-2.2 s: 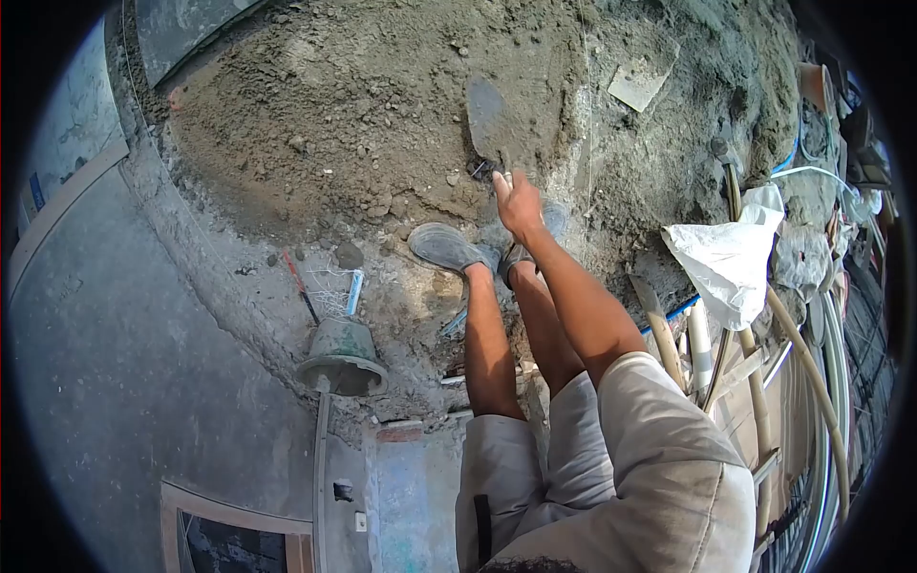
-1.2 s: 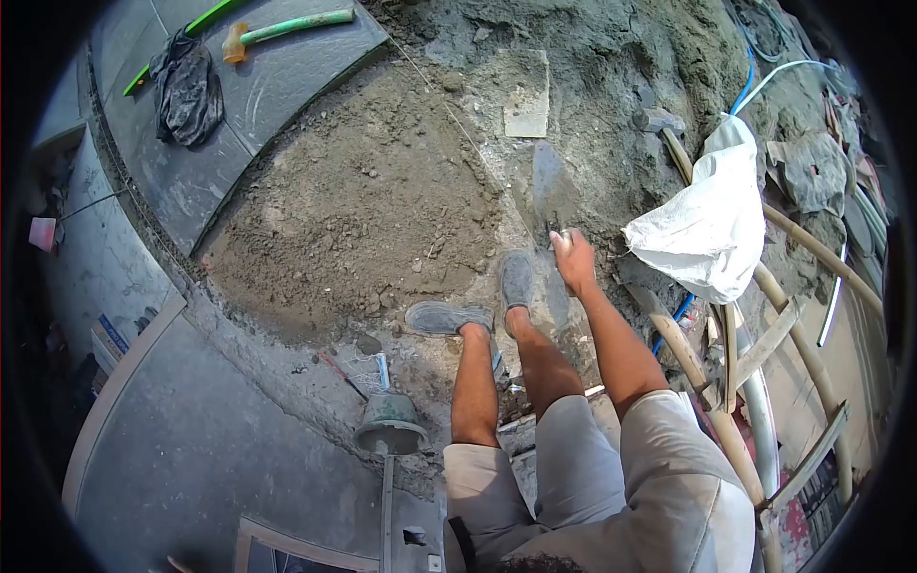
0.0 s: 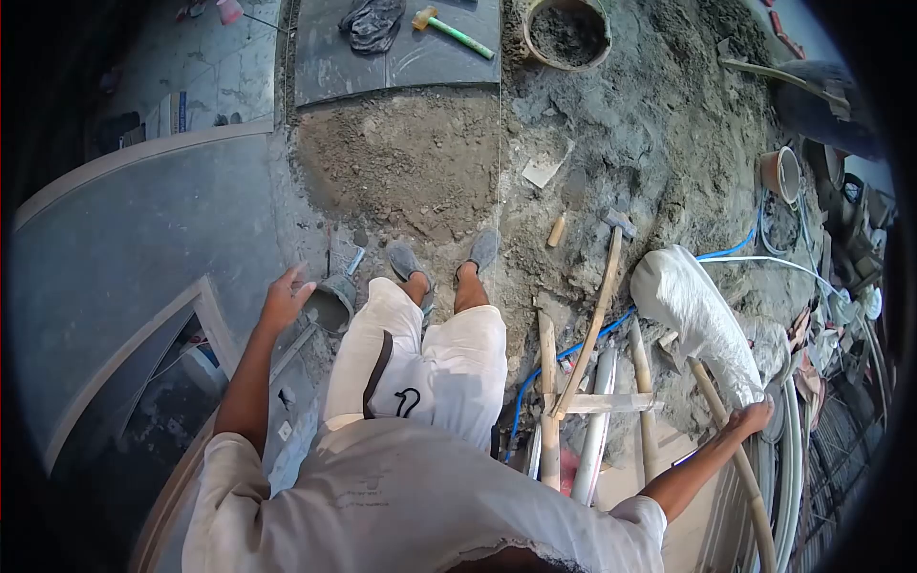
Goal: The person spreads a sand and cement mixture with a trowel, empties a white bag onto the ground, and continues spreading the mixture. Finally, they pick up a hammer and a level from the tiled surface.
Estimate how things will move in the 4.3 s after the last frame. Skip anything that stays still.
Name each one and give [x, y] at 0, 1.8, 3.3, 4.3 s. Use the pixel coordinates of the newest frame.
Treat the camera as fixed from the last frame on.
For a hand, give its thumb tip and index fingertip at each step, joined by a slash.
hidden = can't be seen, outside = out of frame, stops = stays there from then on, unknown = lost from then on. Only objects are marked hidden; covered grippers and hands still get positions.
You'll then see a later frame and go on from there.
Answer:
white woven sack: [695, 315] [455, 85] [425, 258] [453, 292]
left hand: [312, 288]/[304, 265] [271, 488]/[291, 489] [383, 224]/[389, 238] [415, 301]/[422, 309]
right hand: [759, 401]/[761, 395] [475, 332]/[474, 332] [406, 376]/[405, 372] [402, 344]/[400, 346]

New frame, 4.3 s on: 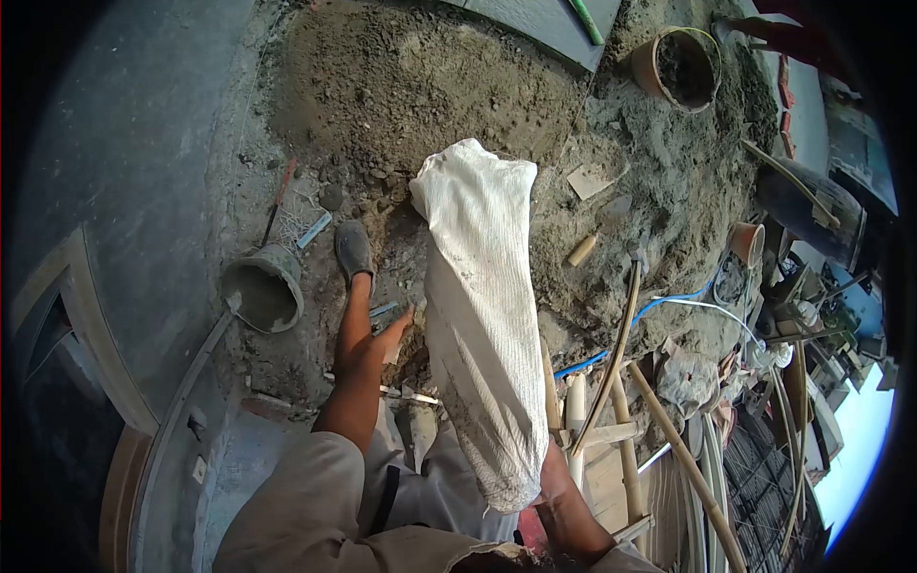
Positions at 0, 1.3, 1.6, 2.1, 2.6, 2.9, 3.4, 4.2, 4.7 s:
white woven sack: [481, 308] [542, 407] [519, 386] [619, 480] [585, 489] [592, 535] [635, 493] [789, 565] hidden
left hand: [418, 311]/[411, 318] [431, 398]/[464, 401] [421, 392]/[383, 357] [443, 432]/[451, 435] [344, 407]/[354, 401] [284, 448]/[293, 425] [252, 461]/[224, 420] [162, 457]/[136, 424] outside/[221, 571]
right hand: [530, 424]/[500, 419] [682, 538]/[698, 472] [763, 453]/[782, 358] unknown

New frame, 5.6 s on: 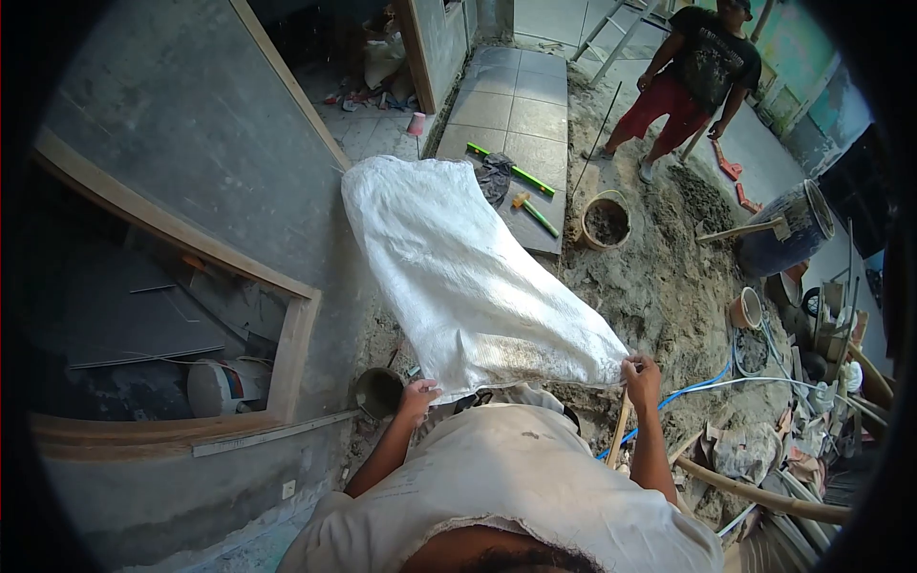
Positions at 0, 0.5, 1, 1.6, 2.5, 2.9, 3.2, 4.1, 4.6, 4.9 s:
steel trowel with wooden handle: [593, 347] [593, 347] [593, 347] [593, 347] [593, 347] [593, 347] [593, 347] [598, 336] [504, 349] [517, 329]
white woven sack: [461, 279] [486, 295] [493, 314] [476, 315] [731, 329] [785, 340] [736, 365] stops
left hand: [440, 390]/[436, 383] [442, 384]/[438, 379] [434, 376]/[428, 369] [395, 311]/[393, 308] [424, 368]/[420, 339] [453, 372]/[443, 345] [474, 365]/[465, 343] [451, 426]/[439, 408] stops
right hand: [626, 362]/[628, 362] [628, 363]/[630, 365] [627, 359]/[629, 361] [557, 312]/[560, 308] [786, 361]/[785, 369] [771, 388]/[776, 410] [662, 382]/[675, 390] [582, 357]/[590, 362] [517, 372]/[518, 366] [534, 345]/[532, 343]

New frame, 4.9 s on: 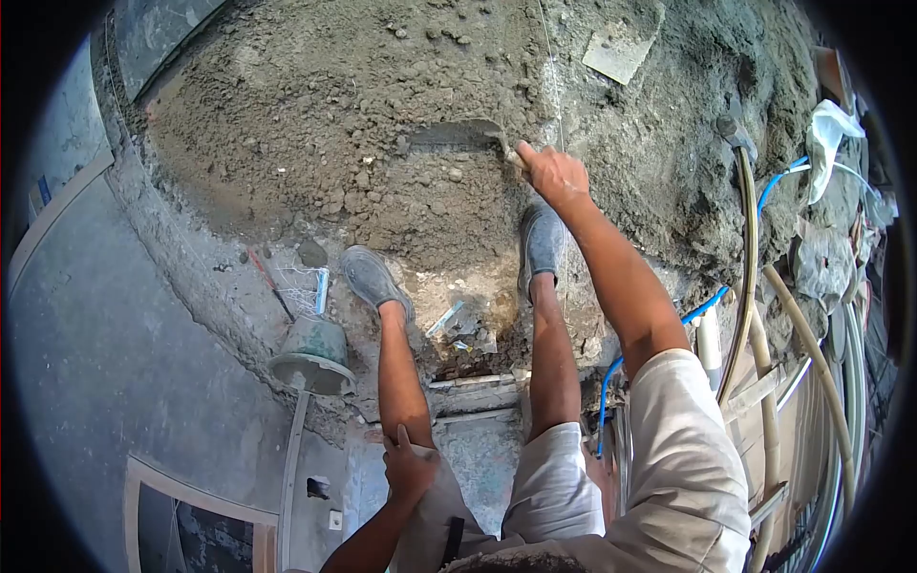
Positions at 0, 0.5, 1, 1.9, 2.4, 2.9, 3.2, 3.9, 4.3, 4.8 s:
steel trowel with wooden handle: [470, 136] [501, 139] [488, 107] [487, 191] [504, 181] [520, 78] [518, 32] [379, 188] [423, 196] [352, 85]
dirty strip of plastic scrap: hidden [402, 24] [402, 24] [398, 30] [430, 264] [461, 353] hidden hidden hidden hidden
left hand: [436, 456]/[399, 427] [434, 456]/[398, 427] [428, 429]/[402, 403] [411, 74]/[407, 57] [443, 307]/[438, 300] [470, 380]/[466, 355] [429, 427]/[414, 399] [434, 458]/[403, 429] stops
right hand: [533, 163]/[527, 157] [526, 179]/[544, 164] [497, 154]/[514, 158] [508, 244]/[520, 231] [510, 225]/[526, 219] [518, 127]/[541, 128] [518, 77]/[534, 83] [431, 213]/[444, 201] [473, 189]/[485, 183] [387, 83]/[416, 58]

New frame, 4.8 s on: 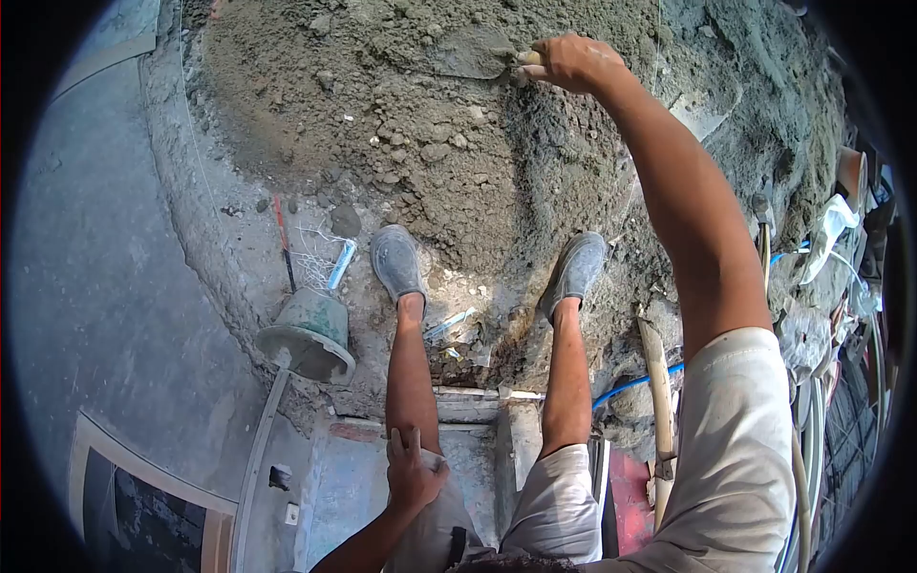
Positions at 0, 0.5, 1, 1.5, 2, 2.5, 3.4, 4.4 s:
steel trowel with wooden handle: [480, 56] [449, 103] [433, 161] [399, 21] [474, 186] [528, 61] [528, 4] [591, 32]
right hand: [523, 70]/[550, 58] [488, 116]/[526, 144] [477, 168]/[505, 152] [433, 31]/[479, 30] [502, 213]/[535, 213] [567, 95]/[593, 95] [556, 47]/[575, 57] [570, 31]/[537, 31]

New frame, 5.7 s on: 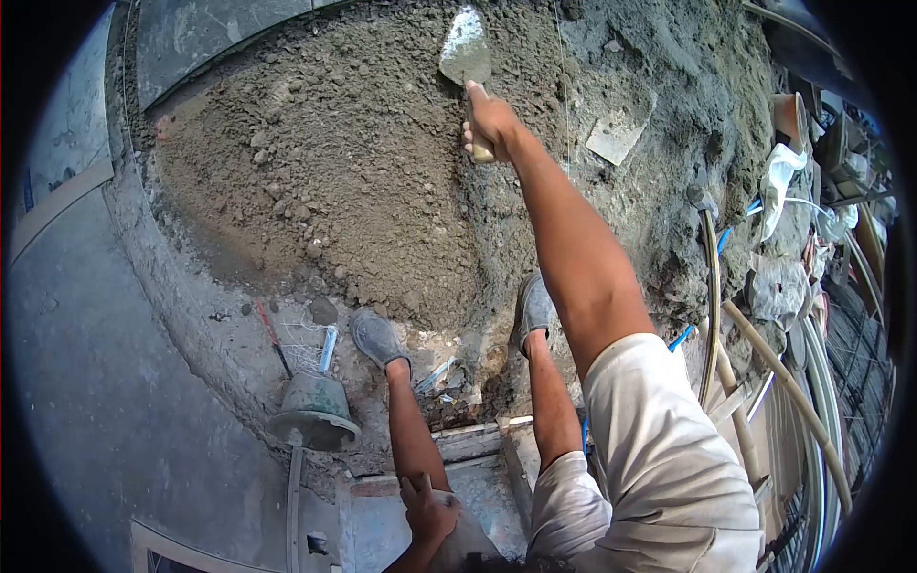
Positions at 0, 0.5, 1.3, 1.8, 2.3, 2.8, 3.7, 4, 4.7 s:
steel trowel with wooden handle: [467, 60] [485, 65] [471, 181] [488, 266] [388, 83] [363, 98] [436, 147] [457, 243] [357, 261]
right hand: [468, 85]/[466, 109] [485, 99]/[500, 115] [499, 215]/[504, 222] [525, 277]/[532, 268] [430, 84]/[423, 72] [433, 109]/[413, 100] [504, 169]/[487, 159] [491, 285]/[492, 271] [420, 263]/[401, 253]

